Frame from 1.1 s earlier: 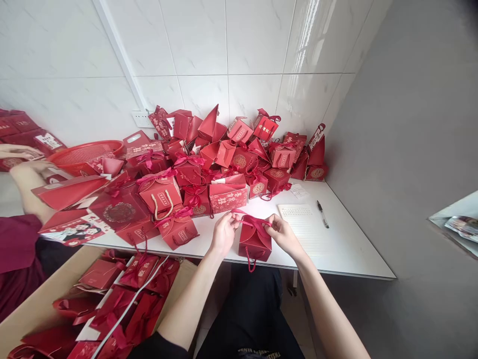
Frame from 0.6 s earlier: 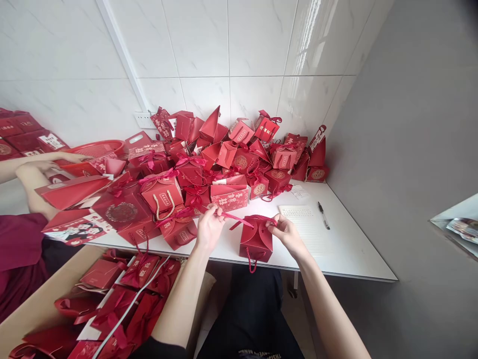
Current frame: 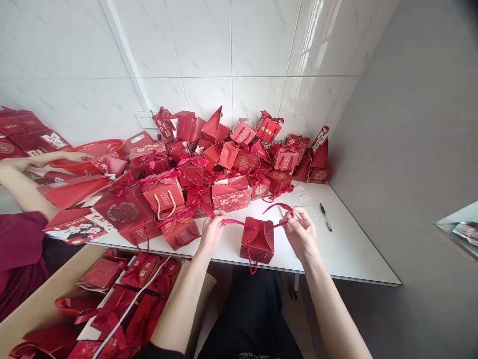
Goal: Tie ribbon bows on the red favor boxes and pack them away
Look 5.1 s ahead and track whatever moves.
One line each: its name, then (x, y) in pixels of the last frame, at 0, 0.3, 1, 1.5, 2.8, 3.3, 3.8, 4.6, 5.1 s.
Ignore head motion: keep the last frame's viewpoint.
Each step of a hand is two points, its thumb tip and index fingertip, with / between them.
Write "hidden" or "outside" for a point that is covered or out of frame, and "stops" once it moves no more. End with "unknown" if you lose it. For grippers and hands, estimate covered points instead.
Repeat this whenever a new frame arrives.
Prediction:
red favor box with cord handle: (258, 240) (257, 241) (254, 246) (250, 251) (244, 245) (247, 248) (250, 248) (251, 248) (246, 248)
red satin ribbon: (258, 226) (258, 227) (260, 233) (254, 235) (251, 231) (258, 231) (262, 232) (262, 230) (258, 228)
left hand: (224, 217)/(224, 215) (223, 218)/(221, 214) (213, 211)/(212, 211) (206, 204)/(205, 200) (215, 191)/(209, 193) (231, 190)/(224, 194) (251, 193)/(246, 196) (230, 189)/(227, 191) (209, 206)/(207, 203)
right hand: (288, 219)/(294, 212) (297, 217)/(301, 213) (314, 217)/(315, 212) (304, 219)/(307, 210) (294, 210)/(285, 216) (302, 215)/(294, 213) (283, 221)/(286, 220) (286, 210)/(289, 207) (292, 183)/(294, 180)

